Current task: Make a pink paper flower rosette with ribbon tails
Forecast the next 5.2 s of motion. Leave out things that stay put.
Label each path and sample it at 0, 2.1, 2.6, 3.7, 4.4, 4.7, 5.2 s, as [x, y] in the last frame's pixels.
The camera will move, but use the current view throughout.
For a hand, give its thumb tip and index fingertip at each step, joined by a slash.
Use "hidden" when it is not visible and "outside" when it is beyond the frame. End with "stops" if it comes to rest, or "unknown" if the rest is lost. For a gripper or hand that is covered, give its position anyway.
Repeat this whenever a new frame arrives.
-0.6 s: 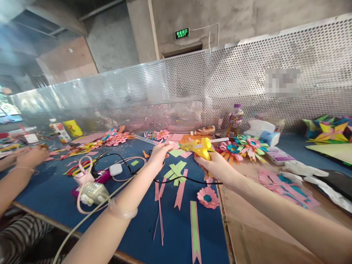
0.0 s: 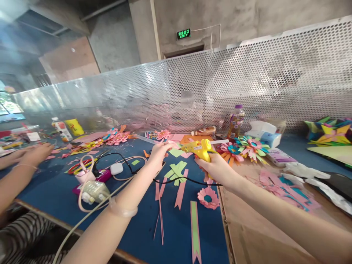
yellow hot glue gun: [199, 148] [129, 150] stops
pink paper rosette with blue center: [208, 198] [208, 198] [208, 198] [206, 197] [205, 187] stops
folded pink paper petal: [173, 145] [146, 134] [182, 145] [213, 172] stops
left hand: [174, 145]/[175, 146] [144, 131]/[144, 131] [180, 145]/[183, 142] [208, 184]/[200, 185] [210, 185]/[205, 181] [210, 186]/[204, 181] [208, 181]/[204, 180]

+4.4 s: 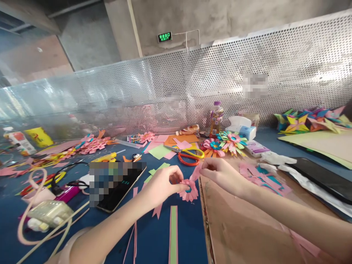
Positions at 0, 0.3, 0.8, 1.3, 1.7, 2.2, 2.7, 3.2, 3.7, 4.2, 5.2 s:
pink paper rosette with blue center: [189, 190] [189, 191] [189, 189] [187, 188] [186, 185] [186, 182] [186, 180] [184, 175] [183, 175] [184, 175] [185, 178]
folded pink paper petal: [196, 172] [195, 174] [195, 174] [194, 173] [195, 172] [196, 171] [196, 171] [196, 170] [196, 173] [197, 174] [199, 180]
left hand: [189, 187]/[184, 184] [190, 188]/[184, 184] [188, 183]/[184, 183] [187, 181]/[187, 180] [187, 181]/[188, 179] [187, 177]/[184, 177] [187, 176]/[185, 175] [186, 173]/[183, 172] [185, 173]/[183, 172] [185, 173]/[183, 173] [184, 176]/[185, 179]
right hand: [202, 171]/[204, 176] [201, 173]/[202, 178] [200, 173]/[205, 179] [198, 174]/[201, 179] [199, 173]/[200, 178] [199, 172]/[198, 175] [199, 172]/[199, 177] [200, 170]/[200, 175] [200, 177]/[197, 179] [200, 178]/[194, 172] [204, 187]/[192, 181]

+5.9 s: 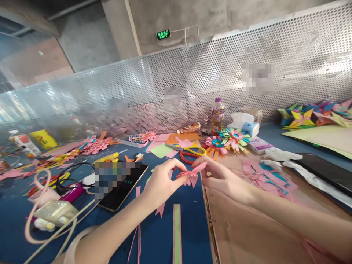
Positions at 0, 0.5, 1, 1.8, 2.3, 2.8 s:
pink paper rosette with blue center: [187, 177] [189, 180] [192, 181] stops
left hand: [190, 175]/[187, 174] [191, 175]/[186, 174] [193, 177]/[191, 178] stops
right hand: [204, 182]/[196, 172] [193, 176]/[195, 171] [193, 173]/[196, 169] [195, 176]/[194, 161] [193, 175]/[195, 159] [194, 176]/[196, 159]

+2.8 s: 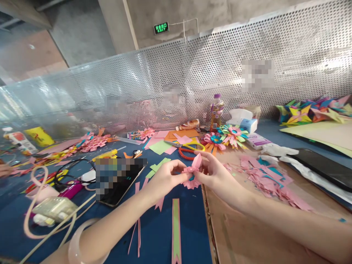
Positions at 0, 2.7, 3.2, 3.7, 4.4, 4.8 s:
pink paper rosette with blue center: [191, 178] [204, 208] [202, 195] [200, 185] [192, 173] [192, 173]
folded pink paper petal: [196, 162] hidden hidden hidden [193, 154] [193, 155]
left hand: [191, 173]/[191, 174] [195, 208]/[199, 219] unknown

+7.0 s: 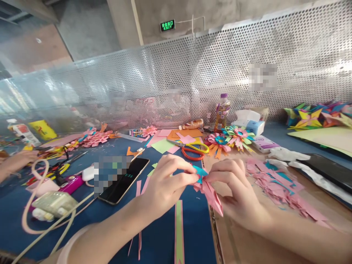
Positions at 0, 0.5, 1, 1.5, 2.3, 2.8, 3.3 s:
pink paper rosette with blue center: [201, 179] [202, 179] [202, 181] [201, 182] [196, 183] [197, 187] [193, 180]
folded pink paper petal: [215, 201] [216, 199] [214, 189] [212, 189] [203, 173] [207, 175] [199, 164]
left hand: [190, 177]/[200, 183] [191, 178]/[200, 184] [192, 177]/[199, 179] [193, 178]/[201, 180] [195, 184]/[197, 183] [196, 186]/[195, 183] [193, 177]/[190, 175]
right hand: [208, 184]/[207, 182] [209, 184]/[207, 182] [208, 182]/[206, 182] [207, 183]/[206, 182] [201, 183]/[203, 183] [201, 181]/[205, 187] [201, 175]/[199, 170]

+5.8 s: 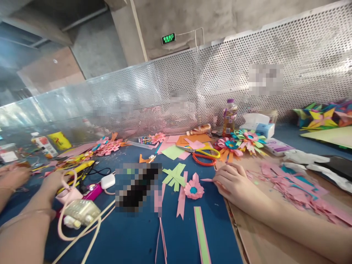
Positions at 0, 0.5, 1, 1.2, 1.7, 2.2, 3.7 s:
yellow hot glue gun: [80, 168] [82, 146] [83, 119] [118, 101] [223, 137] [255, 145] [246, 151]
folded pink paper petal: [207, 180] [207, 180] [209, 193] [217, 205] [219, 207] [219, 207] [198, 160]
right hand: [217, 180]/[214, 184] [217, 181]/[213, 184] [219, 194]/[212, 194] [222, 196]/[212, 190] [218, 150]/[202, 152] [241, 159]/[236, 162] [235, 160]/[229, 166]

